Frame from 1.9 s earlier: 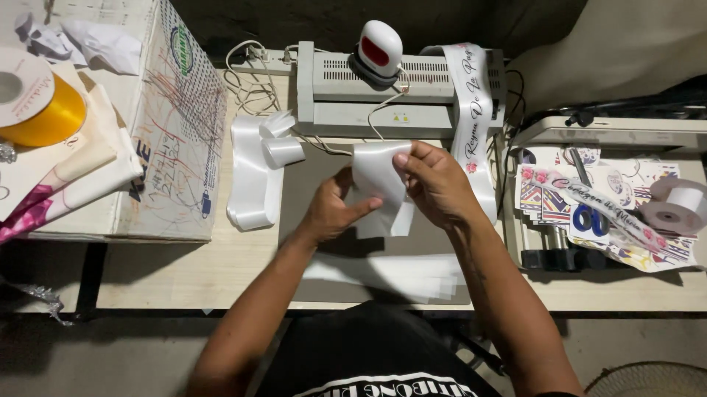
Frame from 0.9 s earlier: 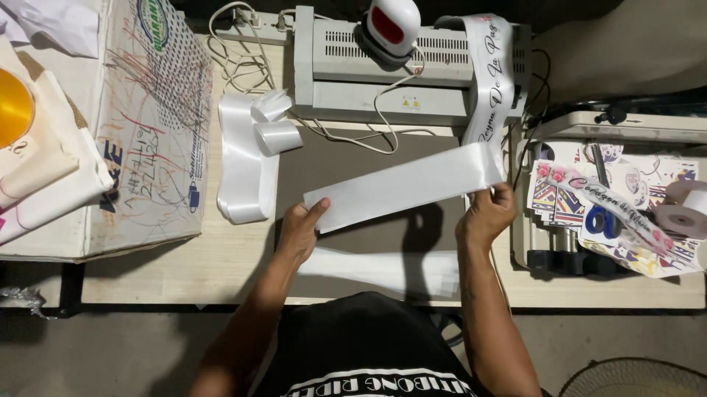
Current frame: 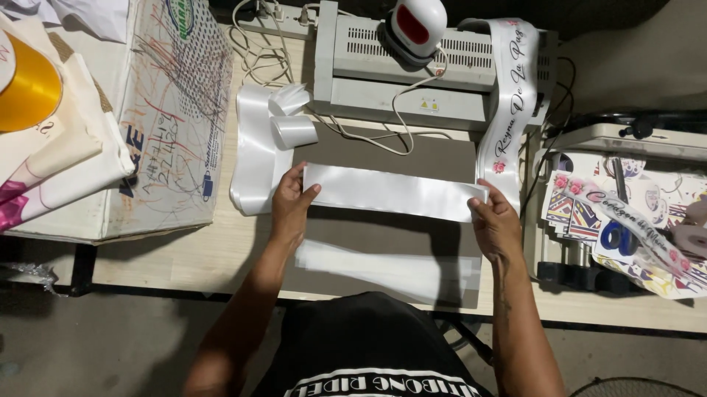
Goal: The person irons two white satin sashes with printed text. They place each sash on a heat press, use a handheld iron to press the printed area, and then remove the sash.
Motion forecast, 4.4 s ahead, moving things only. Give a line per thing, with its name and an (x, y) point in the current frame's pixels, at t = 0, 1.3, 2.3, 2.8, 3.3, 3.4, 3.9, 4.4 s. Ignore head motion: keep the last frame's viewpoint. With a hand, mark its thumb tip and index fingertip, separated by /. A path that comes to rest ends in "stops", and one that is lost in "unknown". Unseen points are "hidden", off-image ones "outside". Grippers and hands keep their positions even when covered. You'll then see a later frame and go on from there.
white satin sash: (393, 193) (396, 191) (394, 187) (407, 205) (418, 223) (416, 228) (411, 216) (420, 219)
left hand: (320, 187)/(308, 164) (319, 176)/(319, 170) (309, 175)/(308, 177) (380, 197)/(376, 173) (430, 214)/(425, 205) (426, 210)/(419, 209) (406, 198)/(399, 195) (420, 220)/(418, 215)
right hand: (475, 199)/(480, 184) (472, 196)/(475, 190) (485, 180)/(483, 179) (452, 198)/(449, 192) (425, 214)/(425, 205) (420, 215)/(421, 208) (429, 216)/(434, 218) (441, 214)/(427, 217)

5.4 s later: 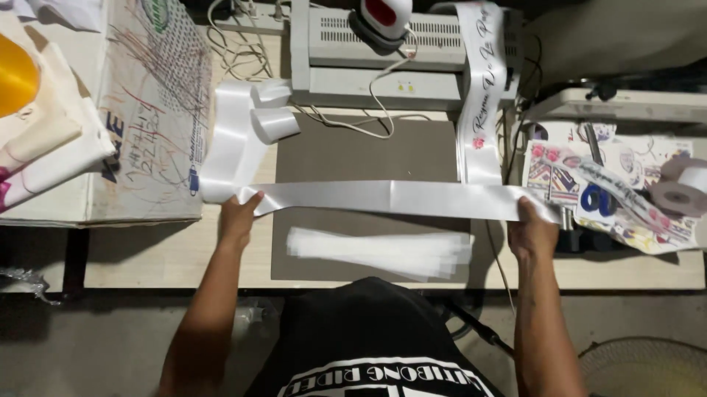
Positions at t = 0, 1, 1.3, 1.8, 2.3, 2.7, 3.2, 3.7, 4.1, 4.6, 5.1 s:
white satin sash: (391, 196) (379, 215) (377, 216) (374, 216) (374, 215) (373, 216) (372, 215) (372, 212) (374, 208) (367, 213) (365, 212)
left hand: (262, 194)/(260, 193) (251, 219)/(242, 222) (246, 218)/(240, 222) (246, 216)/(235, 219) (242, 217)/(235, 221) (243, 216)/(235, 220) (241, 215)/(235, 219) (246, 217)/(237, 220) (262, 221)/(238, 213) (401, 221)/(404, 210) (430, 227)/(433, 219)
right hand: (525, 199)/(529, 193) (507, 218)/(509, 223) (501, 219)/(506, 223) (501, 220)/(507, 225) (501, 221)/(507, 226) (502, 220)/(508, 225) (505, 218)/(509, 223) (506, 217)/(521, 214) (518, 216)/(524, 214) (567, 175)/(579, 161) (569, 168)/(574, 168)

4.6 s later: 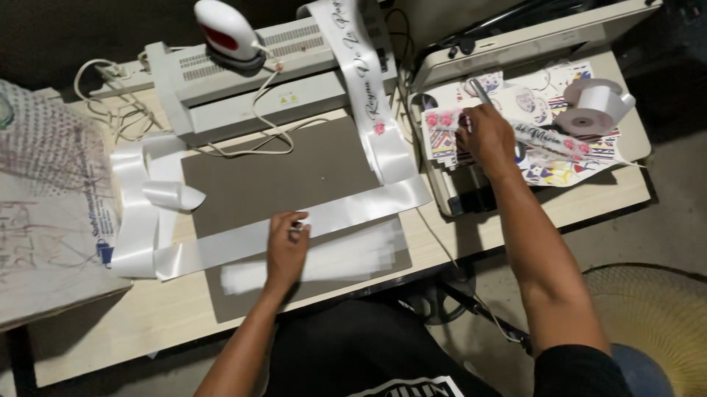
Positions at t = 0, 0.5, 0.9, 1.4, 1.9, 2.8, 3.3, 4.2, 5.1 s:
"Corazon de Maria" printed transfer strip: (513, 131) (515, 129) (515, 129) (396, 175) (299, 199) (300, 219) stops
left hand: (306, 227)/(305, 215) (333, 225)/(334, 216) (347, 214)/(349, 205) (358, 180)/(359, 173) (213, 214)/(223, 212) (219, 242)/(215, 247) stops
right hand: (460, 130)/(465, 114) (464, 122)/(468, 120) (469, 119)/(473, 114) (364, 183)/(376, 182) (357, 207)/(359, 201) (356, 200)/(362, 205) (353, 201)/(369, 205) (355, 201)/(369, 197) (358, 201)/(369, 191)

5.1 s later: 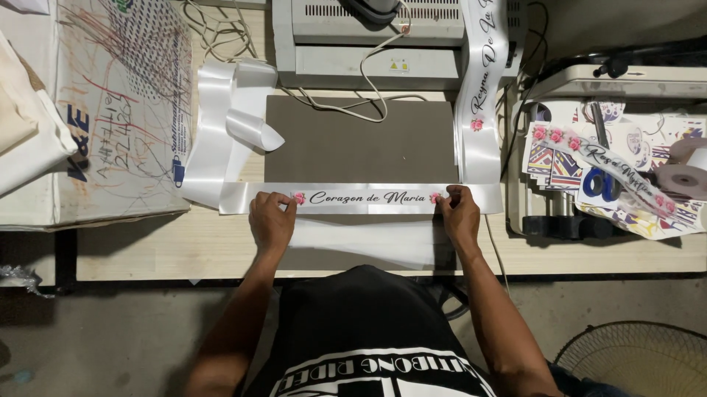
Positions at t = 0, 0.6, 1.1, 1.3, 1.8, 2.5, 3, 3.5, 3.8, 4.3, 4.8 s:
white and red mini iron: (373, 3) (373, 3) (373, 3) (373, 3) (373, 3) (373, 3) (373, 3) (373, 3) outside outside (392, 174)
left hand: (295, 202)/(288, 206) (296, 202)/(288, 207) (296, 203)/(288, 206) (293, 202)/(284, 202) (333, 238)/(321, 208) (328, 233)/(312, 205) (328, 232)/(313, 206) (330, 224)/(316, 202) (330, 224)/(317, 203) (328, 224)/(316, 204) (325, 220)/(315, 199)
right hand: (438, 198)/(450, 191) (438, 198)/(450, 191) (438, 199)/(450, 191) (452, 194)/(457, 190) (426, 220)/(432, 200) (420, 223)/(429, 201) (419, 222)/(428, 202) (419, 119)/(427, 102) outside outside (389, 192)/(382, 160)

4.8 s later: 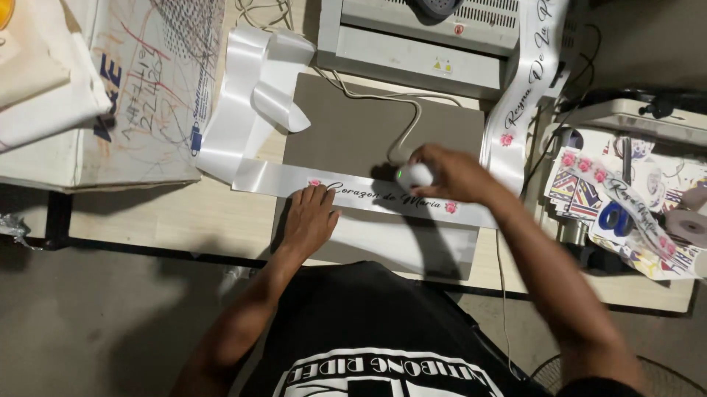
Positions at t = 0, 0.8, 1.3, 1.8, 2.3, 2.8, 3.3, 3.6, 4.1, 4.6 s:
white and red mini iron: (414, 176) (400, 193) (393, 192) (376, 189) (356, 192) (338, 187) (326, 185) (323, 186) (347, 185) (386, 192)
left hand: (338, 214)/(330, 191) (335, 217)/(329, 190) (323, 216)/(316, 190) (319, 215)/(313, 190) (316, 215)/(310, 191) (312, 213)/(305, 190) (309, 214)/(303, 195) (305, 214)/(300, 202) (314, 213)/(310, 188) (318, 210)/(314, 187)
right hand: (414, 197)/(411, 163) (391, 188)/(405, 186) (384, 183)/(398, 180) (367, 186)/(381, 184) (343, 187)/(359, 187) (325, 180)/(341, 183) (316, 175)/(329, 178) (310, 180)/(324, 182) (338, 176)/(351, 182) (379, 182)/(389, 187)

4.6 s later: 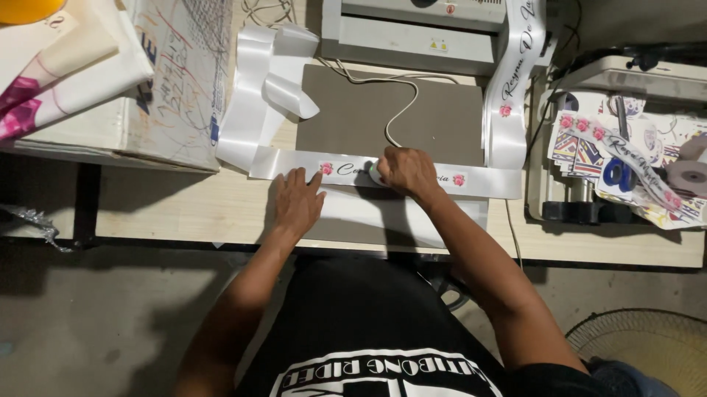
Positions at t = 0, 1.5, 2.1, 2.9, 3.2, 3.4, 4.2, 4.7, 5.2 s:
white and red mini iron: (387, 172) (467, 180) (469, 181) (436, 179) (420, 177) (404, 176) (347, 171) (325, 170) (319, 168)
left hand: (323, 195)/(318, 173) (336, 193)/(321, 173) (335, 192)/(320, 173) (332, 192)/(320, 172) (328, 193)/(317, 173) (327, 195)/(317, 173) (318, 197)/(313, 178) (316, 199)/(310, 187) (314, 199)/(309, 190)
right hand: (380, 159)/(390, 165) (468, 170)/(474, 175) (471, 171)/(478, 177) (438, 166)/(445, 174) (422, 163)/(429, 172) (403, 162)/(413, 171) (339, 161)/(351, 165) (318, 162)/(330, 163) (314, 151)/(321, 145)

